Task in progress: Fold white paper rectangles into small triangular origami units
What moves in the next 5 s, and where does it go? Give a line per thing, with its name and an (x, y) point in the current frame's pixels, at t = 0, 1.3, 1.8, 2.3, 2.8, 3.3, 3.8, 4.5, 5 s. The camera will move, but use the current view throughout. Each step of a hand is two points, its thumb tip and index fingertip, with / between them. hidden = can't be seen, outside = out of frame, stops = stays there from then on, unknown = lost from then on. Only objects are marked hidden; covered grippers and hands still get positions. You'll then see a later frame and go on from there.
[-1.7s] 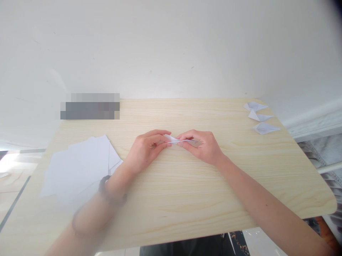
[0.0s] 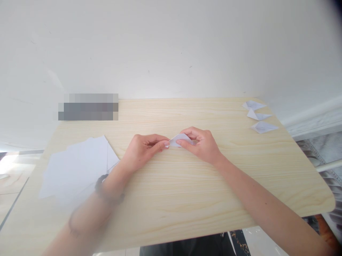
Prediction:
folded white origami paper: (178, 141) (172, 133) (172, 132) (171, 133) (170, 137) (171, 132) (172, 131) (171, 135) (169, 136)
left hand: (168, 144)/(169, 145) (163, 138)/(162, 138) (164, 137)/(163, 141) (165, 140)/(162, 153) (166, 142)/(163, 155) (164, 140)/(164, 153) (163, 138)/(166, 147) (165, 139)/(167, 141) (169, 147)/(167, 124)
right hand: (179, 142)/(179, 139) (184, 131)/(179, 135) (185, 130)/(180, 134) (183, 132)/(179, 140) (181, 136)/(178, 143) (184, 131)/(181, 139) (186, 129)/(181, 136) (184, 133)/(180, 136) (181, 140)/(182, 148)

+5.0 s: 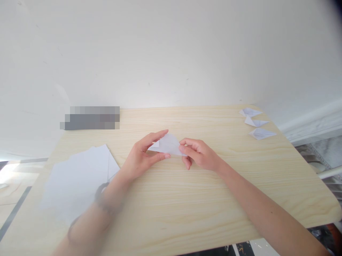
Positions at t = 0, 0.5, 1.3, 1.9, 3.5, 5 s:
folded white origami paper: (169, 145) (167, 145) (170, 147) (174, 149) (173, 153) (170, 154)
left hand: (169, 155)/(166, 133) (166, 151)/(168, 137) (171, 154)/(173, 140) (171, 155)/(172, 138) (169, 145)/(175, 152) (167, 148)/(166, 139)
right hand: (180, 149)/(182, 157) (174, 156)/(176, 147) (177, 151)/(179, 152) (180, 150)/(183, 152) (182, 150)/(176, 148) (175, 153)/(178, 152)

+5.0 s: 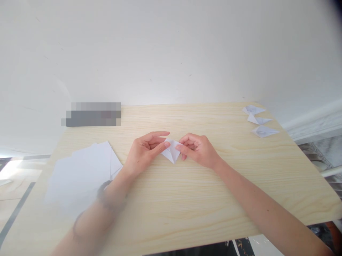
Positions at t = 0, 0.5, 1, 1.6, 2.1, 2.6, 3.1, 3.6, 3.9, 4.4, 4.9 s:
folded white origami paper: (173, 151) (173, 153) (178, 149) (175, 144) (174, 147) (173, 147) (172, 151) (172, 153) (172, 156) (171, 146) (172, 151)
left hand: (169, 145)/(169, 136) (167, 141)/(170, 142) (173, 158)/(175, 140) (169, 144)/(171, 136) (171, 144)/(174, 140) (170, 146)/(170, 136) (170, 146)/(168, 145) (170, 145)/(170, 138) (172, 145)/(171, 148) (175, 151)/(172, 144) (172, 147)/(172, 149)
right hand: (177, 149)/(180, 148) (181, 151)/(177, 147) (183, 148)/(183, 146) (183, 146)/(180, 144) (184, 149)/(179, 148) (179, 148)/(178, 144) (178, 152)/(179, 151) (178, 150)/(178, 153) (178, 151)/(180, 156) (180, 144)/(182, 150) (179, 143)/(182, 150)

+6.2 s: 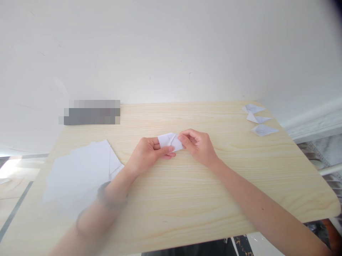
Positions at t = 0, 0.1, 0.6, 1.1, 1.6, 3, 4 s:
folded white origami paper: (170, 143) (170, 142) (170, 145) (169, 155) (171, 146) stops
left hand: (174, 149)/(174, 147) (173, 147)/(174, 147) (173, 144)/(173, 146) (173, 144)/(172, 146) (171, 154)/(172, 145) (165, 144)/(167, 145) (166, 144)/(169, 139)
right hand: (179, 138)/(179, 142) (179, 140)/(178, 143) (178, 142)/(180, 149) (175, 151)/(176, 155) (179, 144)/(179, 146) (180, 142)/(180, 146) (177, 139)/(180, 144)

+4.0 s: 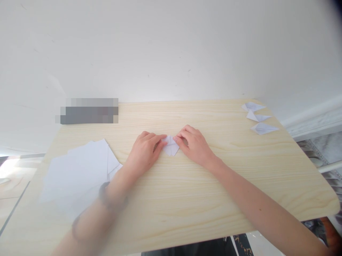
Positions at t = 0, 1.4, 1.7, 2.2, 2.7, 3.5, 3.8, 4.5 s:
folded white origami paper: (170, 146) (170, 146) (171, 143) (172, 146) (171, 146) (170, 140) (170, 137) (172, 133)
left hand: (165, 143)/(168, 138) (170, 143)/(170, 142) (172, 144)/(171, 141) (170, 141)/(171, 143) (173, 144)/(172, 144) (173, 145)/(168, 138) (170, 141)/(169, 138) (168, 140)/(169, 142)
right hand: (176, 138)/(179, 143) (176, 144)/(179, 150) (177, 142)/(179, 148) (177, 143)/(180, 149) (177, 143)/(181, 150) (179, 138)/(180, 139) (177, 145)/(176, 136) (180, 139)/(182, 142)

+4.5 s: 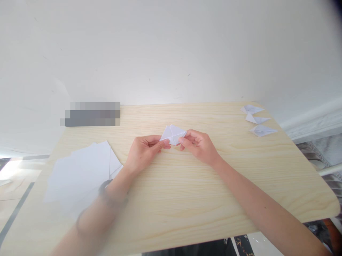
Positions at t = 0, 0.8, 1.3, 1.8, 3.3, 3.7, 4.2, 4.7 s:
folded white origami paper: (173, 135) (172, 141) (172, 146) (172, 144) (172, 141) (172, 142) stops
left hand: (169, 141)/(169, 144) (166, 143)/(169, 141) (161, 145)/(168, 143) (166, 147)/(168, 145) (166, 145)/(167, 145) (167, 146)/(169, 146) (162, 140)/(164, 142) (170, 146)/(168, 142)
right hand: (181, 141)/(182, 144) (180, 142)/(179, 141) (179, 153)/(174, 147) (180, 144)/(179, 146) (178, 148)/(172, 142) (178, 146)/(171, 146) (179, 140)/(179, 143) (179, 143)/(177, 145)

